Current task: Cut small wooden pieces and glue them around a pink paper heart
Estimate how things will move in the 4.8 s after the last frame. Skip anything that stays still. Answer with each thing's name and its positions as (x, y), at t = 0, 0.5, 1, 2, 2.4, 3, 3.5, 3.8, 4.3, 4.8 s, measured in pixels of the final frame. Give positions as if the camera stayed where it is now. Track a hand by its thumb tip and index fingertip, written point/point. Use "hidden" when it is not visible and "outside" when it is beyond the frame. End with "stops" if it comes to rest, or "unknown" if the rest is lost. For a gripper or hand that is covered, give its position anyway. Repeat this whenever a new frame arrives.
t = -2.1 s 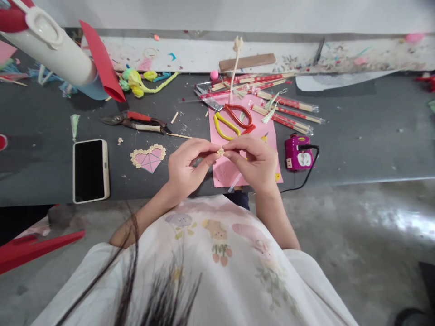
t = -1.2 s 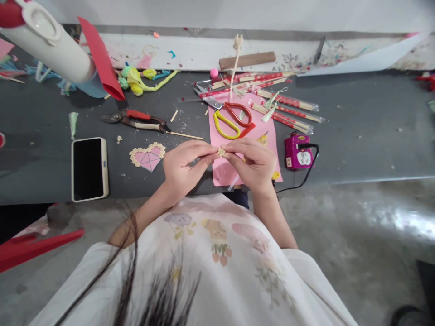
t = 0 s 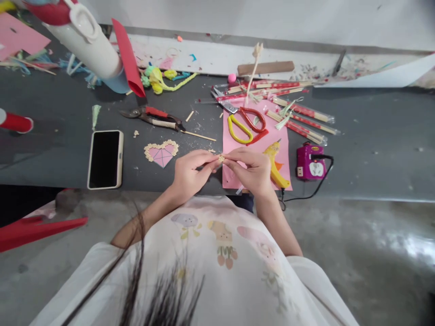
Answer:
small wooden flower piece: (221, 158) (195, 168) (176, 175) (163, 175) (162, 176) (166, 173) (168, 176) (166, 175) (166, 173) (168, 166)
left hand: (220, 161)/(222, 162) (194, 170)/(195, 169) (175, 176)/(177, 175) (160, 179)/(163, 175) (160, 180)/(163, 177) (162, 177)/(165, 174) (165, 177)/(169, 173) (164, 175)/(168, 171) (164, 177)/(165, 172) (167, 170)/(168, 167)
right hand: (223, 160)/(219, 159) (198, 169)/(192, 167) (179, 175)/(174, 173) (165, 177)/(159, 176) (164, 176)/(159, 176) (167, 175)/(166, 174) (165, 178)/(172, 177) (164, 178)/(170, 175) (167, 174)/(169, 175) (182, 159)/(175, 158)

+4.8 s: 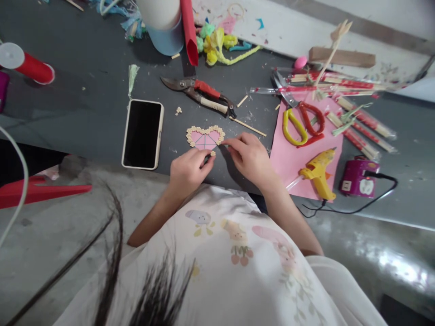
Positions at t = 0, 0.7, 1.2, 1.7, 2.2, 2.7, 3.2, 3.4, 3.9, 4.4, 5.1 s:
small wooden flower piece: (213, 154) (215, 146) (215, 145) (216, 150) (215, 149) (202, 146) (213, 146) stops
left hand: (213, 158)/(211, 156) (216, 150)/(211, 151) (215, 151)/(211, 149) (216, 154)/(214, 150) (214, 152)/(213, 148) (203, 150)/(202, 145) (213, 150)/(211, 149) stops
right hand: (231, 149)/(221, 146) (232, 147)/(218, 143) (231, 147)/(218, 143) (224, 152)/(216, 147) (221, 155)/(220, 159) (265, 146)/(263, 149) (287, 139)/(290, 142) (268, 140)/(269, 132) (231, 148)/(219, 144) stops

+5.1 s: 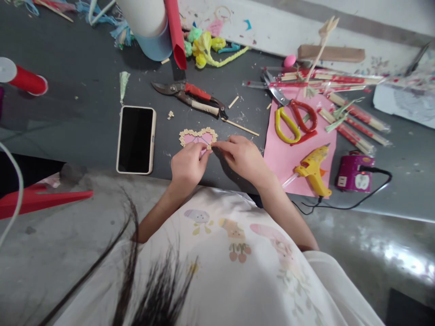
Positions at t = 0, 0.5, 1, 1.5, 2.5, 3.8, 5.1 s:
small wooden flower piece: (209, 148) (209, 147) (208, 148) (209, 147) (198, 159) (188, 150) (188, 150)
left hand: (209, 150)/(206, 149) (209, 151)/(206, 150) (208, 151)/(207, 149) (208, 151)/(206, 150) (196, 163)/(196, 159) (180, 158)/(185, 148) (183, 160)/(189, 151)
right hand: (224, 150)/(212, 146) (221, 153)/(209, 148) (223, 153)/(209, 148) (224, 150)/(212, 145) (203, 160)/(199, 157) (191, 151)/(193, 153) (192, 151)/(192, 152)

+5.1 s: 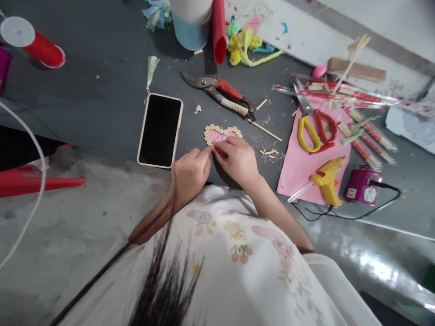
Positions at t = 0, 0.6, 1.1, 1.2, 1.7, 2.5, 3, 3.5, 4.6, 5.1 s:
small wooden flower piece: (211, 147) (212, 148) (213, 148) (213, 148) (225, 149) (234, 152) (237, 158) (238, 157) (241, 160) (240, 160)
left hand: (207, 156)/(212, 147) (209, 157)/(212, 147) (209, 152)/(209, 141) (209, 151)/(209, 142) (219, 155)/(223, 146) (236, 154)/(230, 152) (236, 160)/(237, 155) (240, 161)/(236, 155) (237, 163)/(238, 156) (235, 163)/(238, 159)
right hand: (216, 148)/(213, 149) (216, 149)/(214, 151) (218, 149)/(217, 152) (218, 149)/(217, 152) (225, 152)/(222, 149) (236, 155)/(233, 153) (238, 162)/(239, 158) (242, 161)/(241, 157) (244, 164)/(248, 155) (242, 164)/(240, 161)

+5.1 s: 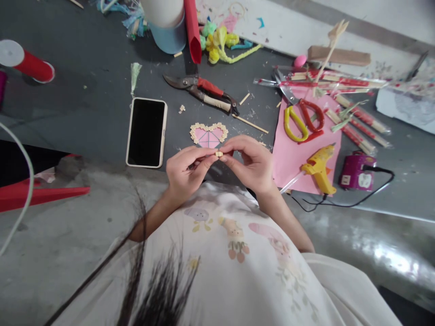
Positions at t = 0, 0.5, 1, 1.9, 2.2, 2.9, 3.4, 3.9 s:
pink paper heart: (209, 138) (209, 138) (209, 138) (209, 139) (212, 140) stops
heart-shaped border of wooden pieces: (209, 129) (209, 129) (209, 129) (210, 130) (212, 133) (214, 135) (220, 137) (222, 137)
left hand: (215, 157)/(218, 153) (215, 156)/(212, 156) (201, 155)/(202, 151) (191, 129)/(199, 125) (189, 134)/(200, 123) (195, 140)/(205, 129) (206, 137)/(210, 132) (208, 138)/(216, 132)
right hand: (221, 157)/(219, 155) (217, 159)/(214, 155) (216, 159)/(213, 156) (214, 159)/(210, 158) (217, 159)/(212, 158) (216, 158)/(211, 156) (219, 157)/(215, 153) (225, 156)/(222, 150)

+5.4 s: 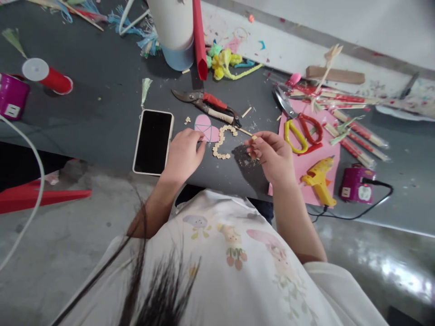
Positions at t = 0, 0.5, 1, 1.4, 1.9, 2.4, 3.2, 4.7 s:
small wooden flower piece: (254, 139) (271, 141) (346, 140) hidden hidden hidden (246, 149) (251, 152)
heart-shaped border of wooden pieces: (222, 139) (223, 138) (221, 138) (222, 140) (240, 151) (244, 149) (232, 149) (235, 137)
left hand: (204, 142)/(206, 141) (217, 148)/(214, 147) (212, 148)/(210, 146) (212, 153)/(210, 150) (228, 164)/(227, 159) (232, 164)/(229, 156) (236, 154)/(227, 151) (246, 141)/(234, 141)
right hand: (254, 138)/(253, 138) (272, 140)/(269, 141) (343, 141)/(340, 143) (292, 155)/(286, 145) (256, 145)/(241, 138) (256, 137)/(255, 152) (245, 147)/(240, 151) (246, 165)/(246, 164)

